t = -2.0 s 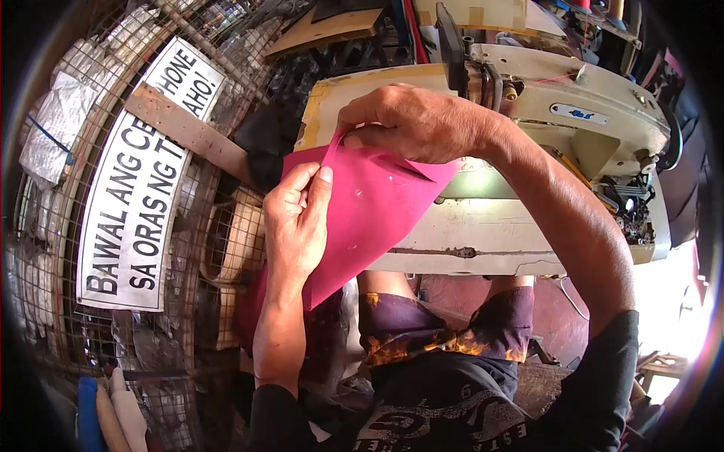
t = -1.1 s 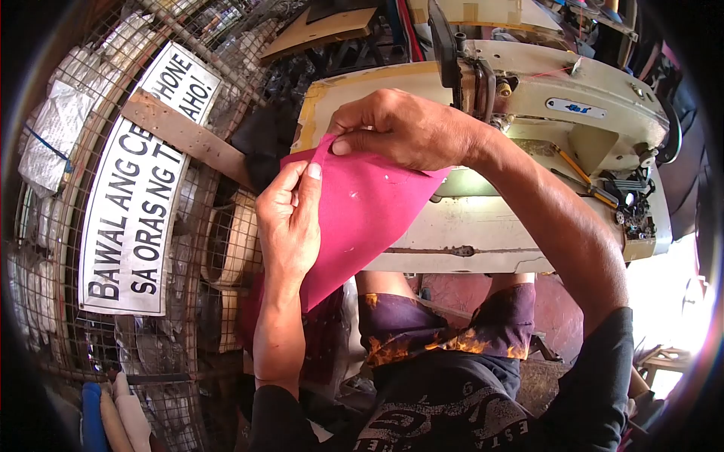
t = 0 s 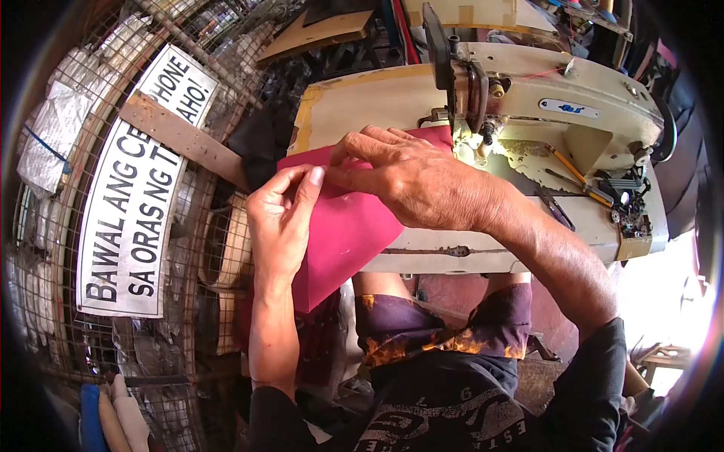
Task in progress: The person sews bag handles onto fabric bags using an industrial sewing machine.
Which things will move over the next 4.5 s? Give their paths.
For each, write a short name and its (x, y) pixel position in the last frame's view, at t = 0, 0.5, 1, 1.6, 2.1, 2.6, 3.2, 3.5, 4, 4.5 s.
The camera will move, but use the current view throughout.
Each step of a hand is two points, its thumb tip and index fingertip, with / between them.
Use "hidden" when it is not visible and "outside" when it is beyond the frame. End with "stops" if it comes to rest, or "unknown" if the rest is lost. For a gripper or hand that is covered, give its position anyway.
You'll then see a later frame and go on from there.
red fabric bag panel with striped handle: (337, 220) (348, 225) (369, 224) (374, 217) (377, 198) (375, 199) (377, 183) (373, 178) (379, 169) (382, 165)
left hand: (309, 169)/(321, 176) (351, 205)/(345, 195) (458, 229)/(457, 202) (454, 225)/(454, 191) (457, 209)/(450, 174) (458, 216)/(455, 183) (455, 197)/(452, 164) (451, 190)/(450, 158) (454, 207)/(460, 181) (452, 201)/(456, 174)
right hand: (377, 189)/(331, 178) (374, 207)/(364, 195) (465, 325)/(452, 303) (469, 325)/(456, 301) (473, 308)/(460, 284) (471, 304)/(458, 281) (472, 278)/(459, 254) (468, 269)/(457, 246) (470, 261)/(459, 236) (471, 248)/(460, 226)

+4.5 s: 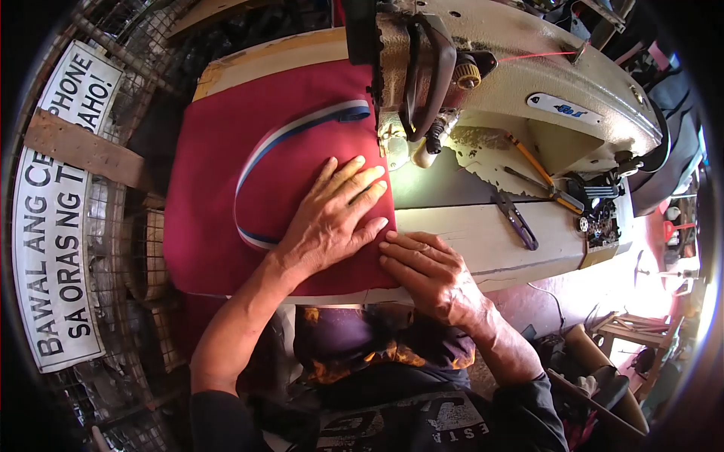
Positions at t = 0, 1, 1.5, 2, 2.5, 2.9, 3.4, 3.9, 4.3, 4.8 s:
red fabric bag panel with striped handle: (277, 177) (277, 161) (271, 165) (268, 164) (268, 166) (258, 167) (258, 163) (268, 157) (278, 144) (278, 115)
left hand: (378, 219)/(382, 182) (361, 220)/(380, 203) (359, 225)/(374, 204) (351, 253)/(364, 235) (372, 230)/(376, 204) (374, 235)/(380, 204) (379, 238)/(376, 212) (379, 245)/(380, 212) (378, 226)/(379, 192) (373, 188)/(373, 152)
right hand: (403, 285)/(389, 258) (403, 250)/(381, 222) (407, 270)/(386, 236) (408, 279)/(389, 241) (409, 280)/(392, 247) (407, 282)/(394, 258) (405, 284)/(394, 258) (405, 287)/(398, 257) (403, 273)/(399, 238) (397, 236)/(389, 191)

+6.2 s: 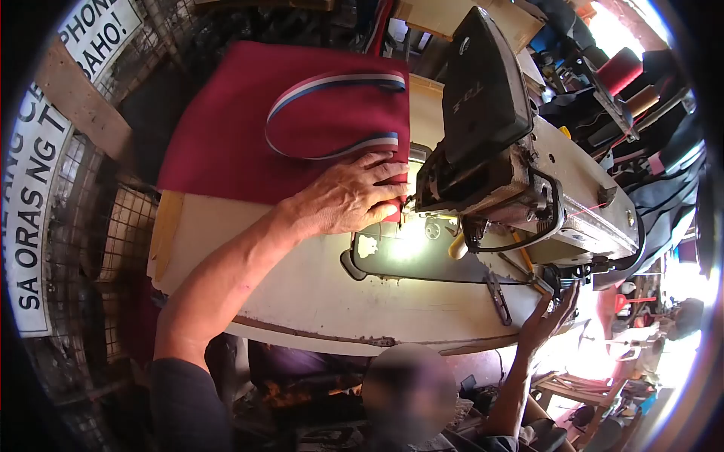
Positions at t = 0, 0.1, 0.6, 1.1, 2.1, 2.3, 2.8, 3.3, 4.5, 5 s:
red fabric bag panel with striped handle: (294, 127) (293, 126) (281, 125) (279, 136) (189, 220) (182, 220) (182, 220) (226, 229) (264, 248) (247, 260)
dark metal thread snips: (498, 297) (498, 297) (498, 297) (498, 297) (488, 286) (432, 288) (325, 209) (475, 295) (499, 309) (506, 311)
left hand: (391, 213)/(401, 192) (392, 210)/(403, 189) (384, 190)/(408, 158) (376, 194)/(401, 175) (278, 190)/(275, 183) (274, 196)/(274, 189) (273, 196)/(277, 184) (339, 259)/(349, 251) (388, 286)/(405, 272) (371, 315)/(395, 297)
right hand: (558, 296)/(578, 285) (580, 291)/(602, 284) (640, 216)/(639, 207) (631, 257)/(639, 245) (489, 310)/(498, 293) (444, 311)/(442, 293) (330, 229)/(334, 223) (465, 295)/(476, 286) (493, 310)/(503, 303) (392, 339)/(396, 325)

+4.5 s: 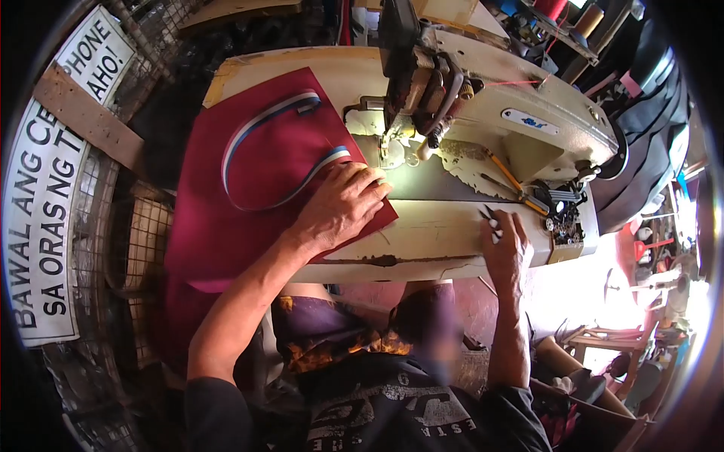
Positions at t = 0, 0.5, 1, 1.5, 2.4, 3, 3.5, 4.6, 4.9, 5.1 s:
red fabric bag panel with striped handle: (269, 183) (259, 194) (261, 197) (257, 222) (207, 328) (204, 324) (217, 317) (135, 404) outside outside
left hand: (377, 203)/(388, 186) (364, 225)/(379, 200) (342, 156)/(342, 127) (329, 195)/(318, 189) (227, 315)/(217, 305) (229, 326)/(202, 305) (236, 328)/(211, 317) (126, 445)/(103, 420) outside (161, 434)/(144, 421)
right hand: (485, 221)/(492, 213) (390, 254)/(389, 235) (392, 252)/(391, 234) (362, 251)/(349, 209) (269, 383)/(234, 371) (270, 391)/(237, 373) (285, 387)/(255, 370) (297, 227)/(287, 200) stops

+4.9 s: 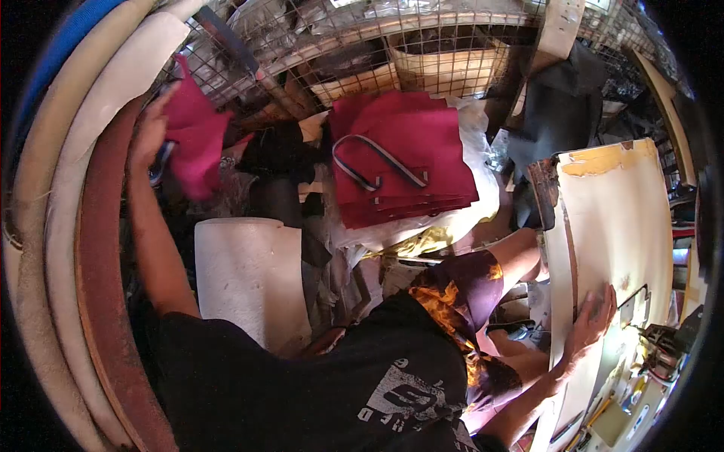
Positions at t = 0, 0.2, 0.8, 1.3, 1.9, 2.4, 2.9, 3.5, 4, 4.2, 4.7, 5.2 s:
red fabric bag panel with striped handle: (195, 136) (230, 152) (247, 177) (272, 170) stops
red bag panel with pocket and striped handle: (402, 156) (402, 156) (402, 156) (402, 156) (410, 154) (412, 150) (489, 70) (641, 221) (629, 213) (629, 211) (632, 213) (639, 223)
red fabric bag panel with striped handle: hidden hidden hidden hidden hidden hidden (457, 157) (457, 157) (457, 157) (457, 157) (439, 152) (442, 73)
left hand: (170, 121)/(181, 86) (250, 135)/(256, 109) (294, 140)/(275, 122) (351, 146)/(347, 127) (397, 202)/(403, 164) (396, 176)/(402, 168) (531, 30)/(538, 25) (590, 244)/(606, 235) (474, 257)/(490, 250) (420, 206)/(422, 184) (400, 187)/(408, 172) (428, 29)/(425, 29)
right hand: (594, 296)/(608, 284) (595, 295)/(608, 283) (595, 296)/(607, 283) (594, 296)/(606, 282) (594, 297)/(605, 284) (595, 297)/(606, 284) (593, 297)/(607, 286) (597, 301)/(619, 290) (602, 303)/(615, 285) (601, 304)/(615, 287) (597, 315)/(605, 297) (607, 334)/(617, 322)

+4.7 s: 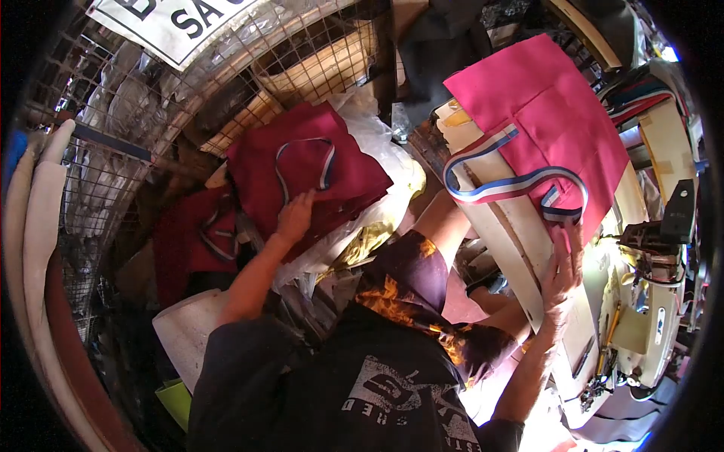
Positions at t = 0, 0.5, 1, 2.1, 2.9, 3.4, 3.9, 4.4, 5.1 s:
red bag panel with pocket and striped handle: (546, 130) (554, 136) (561, 136) (499, 150) stops
red fabric bag panel with striped handle: (308, 169) (279, 92) hidden (549, 131) (471, 108) stops
red fabric bag panel with striped handle: hidden (331, 191) (331, 191) (331, 191) (308, 173) (335, 4) (572, 138) (547, 141) (546, 145)
left hand: (308, 208)/(310, 191) (254, 55)/(255, 55) (617, 11)/(622, 10) (348, 102)/(356, 93) (301, 176)/(300, 167) outside (518, 171)/(540, 164) (419, 114)/(441, 102) (328, 203)/(325, 178)
right hand: (554, 250)/(555, 229) (574, 265)/(581, 249) (564, 259)/(574, 244) (570, 244)/(576, 226) (572, 244)/(576, 226) (571, 246)/(578, 230) (571, 254)/(577, 246) (568, 257)/(576, 243) (564, 261)/(577, 244)

